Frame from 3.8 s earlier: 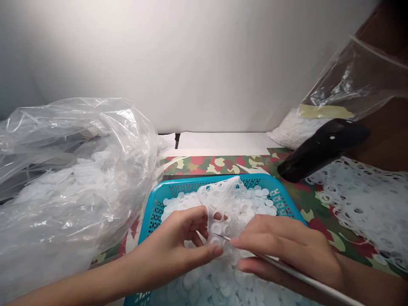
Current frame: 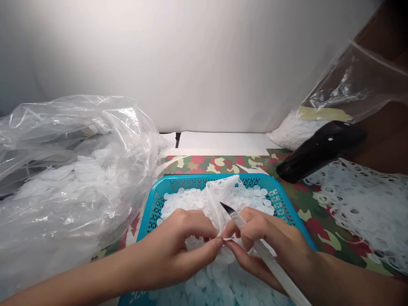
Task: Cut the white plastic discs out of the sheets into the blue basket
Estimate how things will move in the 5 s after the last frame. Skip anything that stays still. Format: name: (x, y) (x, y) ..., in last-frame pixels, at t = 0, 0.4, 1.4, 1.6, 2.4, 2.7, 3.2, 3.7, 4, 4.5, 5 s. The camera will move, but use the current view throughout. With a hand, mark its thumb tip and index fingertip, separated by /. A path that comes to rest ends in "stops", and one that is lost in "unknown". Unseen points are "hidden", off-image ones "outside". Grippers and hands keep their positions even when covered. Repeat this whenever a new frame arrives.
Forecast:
craft knife with white wrapped handle: (268, 258) (274, 253) (294, 241) (301, 248) (267, 265) (269, 269) (265, 271) (295, 248) (309, 262) (287, 254) (282, 262)
perforated white plastic disc sheet: (223, 238) (220, 242) (212, 214) (212, 213) (210, 216) (214, 224) (211, 222) (219, 216) (220, 219) (210, 218) (212, 212)
left hand: (224, 242)/(229, 261) (214, 237)/(206, 258) (217, 218)/(217, 223) (217, 220)/(218, 222) (215, 224)/(212, 229) (217, 238)/(206, 240) (221, 230)/(220, 217) (216, 226)/(203, 228) (206, 229)/(202, 235) (215, 219)/(215, 217) (215, 215)/(214, 192)
right hand: (240, 248)/(249, 256) (245, 242)/(257, 245) (251, 227)/(265, 225) (258, 226)/(252, 245) (245, 241)/(236, 250) (239, 241)/(231, 249) (242, 245)/(222, 228) (262, 221)/(252, 212) (278, 239)/(265, 232) (255, 233)/(248, 215) (260, 248)/(254, 246)

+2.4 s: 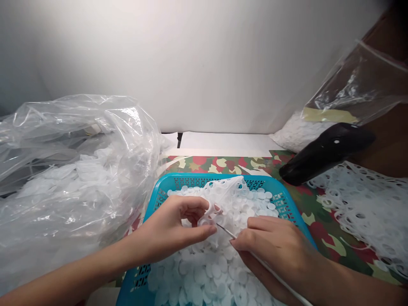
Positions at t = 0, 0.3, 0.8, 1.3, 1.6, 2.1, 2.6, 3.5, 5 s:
craft knife with white wrapped handle: (271, 270) (273, 275) (269, 277) (302, 255) (316, 270) (292, 260) (287, 269) (296, 270) (309, 291)
perforated white plastic disc sheet: (212, 218) (216, 226) (213, 224) (221, 218) (222, 221) (212, 221) (214, 215) (213, 221) (221, 234)
left hand: (217, 226)/(213, 231) (219, 241)/(208, 242) (223, 233)/(222, 219) (219, 228)/(205, 231) (208, 231)/(204, 237) (217, 222)/(217, 219) (217, 218)/(217, 194) (219, 230)/(228, 219) (217, 259)/(238, 227)
right hand: (248, 244)/(239, 254) (241, 245)/(233, 253) (245, 249)/(225, 231) (266, 225)/(257, 216) (282, 244)/(270, 237) (258, 237)/(252, 219) (264, 253)/(258, 252) (242, 256)/(233, 246) (263, 259)/(235, 246)

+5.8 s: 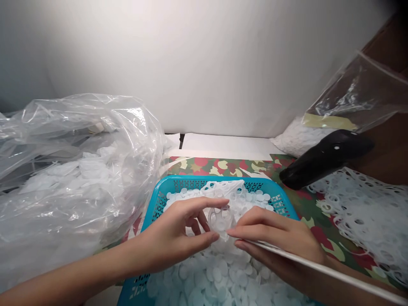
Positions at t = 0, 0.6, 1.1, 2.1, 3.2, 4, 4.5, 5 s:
craft knife with white wrapped handle: (309, 263) (304, 270) (308, 268) (300, 283) (314, 258) (294, 224) (296, 221) (292, 221)
perforated white plastic disc sheet: (220, 223) (220, 228) (221, 226) (223, 228) (214, 223) (208, 220) stops
left hand: (218, 236)/(229, 207) (224, 253)/(237, 213) (225, 250)/(235, 211) (220, 244)/(236, 206) (210, 232)/(225, 223) (213, 221)/(217, 223) (220, 229)/(221, 218) (223, 227)/(223, 214)
right hand: (243, 242)/(229, 238) (239, 246)/(229, 247) (242, 246)/(234, 247) (256, 245)/(235, 233) (241, 238)/(234, 242) (236, 231)/(235, 236) (238, 227)/(232, 231) (239, 233)/(235, 234)

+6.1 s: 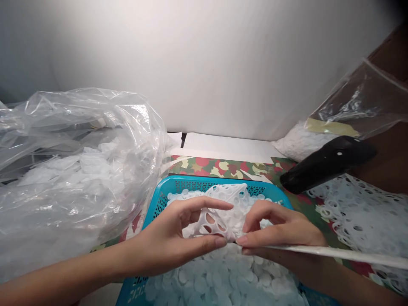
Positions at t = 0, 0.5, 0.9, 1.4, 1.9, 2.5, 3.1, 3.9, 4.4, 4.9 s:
craft knife with white wrapped handle: (316, 251) (322, 272) (299, 293) (298, 281) (286, 283) (293, 272) (326, 265) (315, 239) (278, 211) (266, 212)
perforated white plastic disc sheet: (214, 224) (214, 225) (210, 221) (210, 219) (212, 223) (214, 222) (213, 234) (207, 213) (201, 228) (203, 233)
left hand: (228, 241)/(236, 211) (225, 243)/(235, 217) (226, 232)/(232, 209) (226, 241)/(225, 204) (227, 246)/(229, 211) (222, 244)/(230, 214) (208, 260)/(229, 225) (216, 226)/(222, 201) (229, 230)/(228, 244) (232, 240)/(226, 259)
right hand: (250, 252)/(239, 248) (254, 263)/(244, 260) (254, 273)/(242, 267) (251, 258)/(239, 250) (247, 250)/(231, 246) (270, 254)/(242, 248) (285, 233)/(268, 218) (258, 234)/(248, 227) (244, 228)/(238, 228) (244, 232)/(242, 229)

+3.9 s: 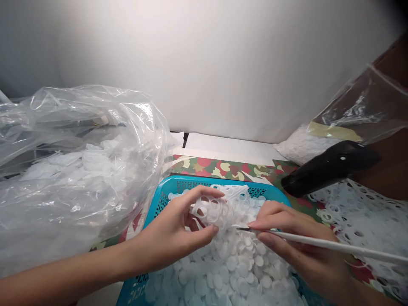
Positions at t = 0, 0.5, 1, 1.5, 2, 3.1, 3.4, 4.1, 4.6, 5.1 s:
craft knife with white wrapped handle: (319, 243) (280, 214) (269, 215) (269, 216) (269, 215) (267, 221) (267, 220) (272, 210) (274, 211) (318, 235)
perforated white plastic disc sheet: (209, 213) (203, 228) (204, 233) (204, 235) (206, 240) (208, 245) (208, 241) (207, 211) (206, 209) (210, 213)
left hand: (218, 227)/(225, 202) (232, 231)/(229, 245) (234, 241)/(227, 260) (232, 243)/(227, 262) (234, 248)/(229, 264) (232, 255)/(234, 265) (228, 246)/(233, 260) (220, 217)/(222, 203) (217, 215)/(219, 202) (220, 223)/(218, 204)
right hand: (260, 236)/(250, 229) (246, 230)/(239, 230) (246, 234)/(244, 231) (244, 235)/(243, 232) (245, 239)/(245, 233) (246, 241)/(248, 238) (248, 237)/(249, 236) (249, 225)/(249, 230) (248, 222)/(250, 228) (249, 229)/(248, 229)

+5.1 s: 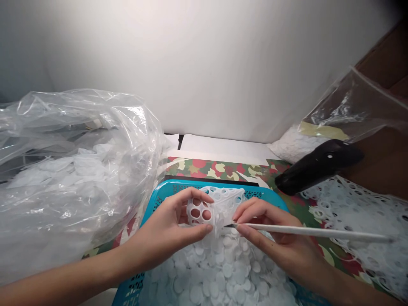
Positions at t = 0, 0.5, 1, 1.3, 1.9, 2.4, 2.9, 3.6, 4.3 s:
craft knife with white wrapped handle: (306, 232) (306, 255) (306, 269) (300, 266) (294, 276) (298, 256) (293, 257) (300, 300) (294, 247)
perforated white plastic disc sheet: (204, 215) (201, 218) (202, 226) (205, 228) (210, 235) (212, 229) (215, 229) (225, 239) (221, 229)
left hand: (213, 224)/(212, 205) (210, 235)/(210, 207) (215, 236)/(215, 208) (215, 242)/(217, 214) (218, 253)/(228, 221) (218, 240)/(223, 219) (220, 254)/(224, 220) (213, 251)/(224, 218) (219, 258)/(223, 216)
right hand: (241, 229)/(241, 229) (238, 244)/(236, 243) (235, 261)/(229, 258) (233, 264)/(227, 263) (228, 269)/(224, 266) (234, 259)/(235, 261) (233, 266)/(232, 268) (237, 296)/(224, 299) (236, 250)/(237, 254)

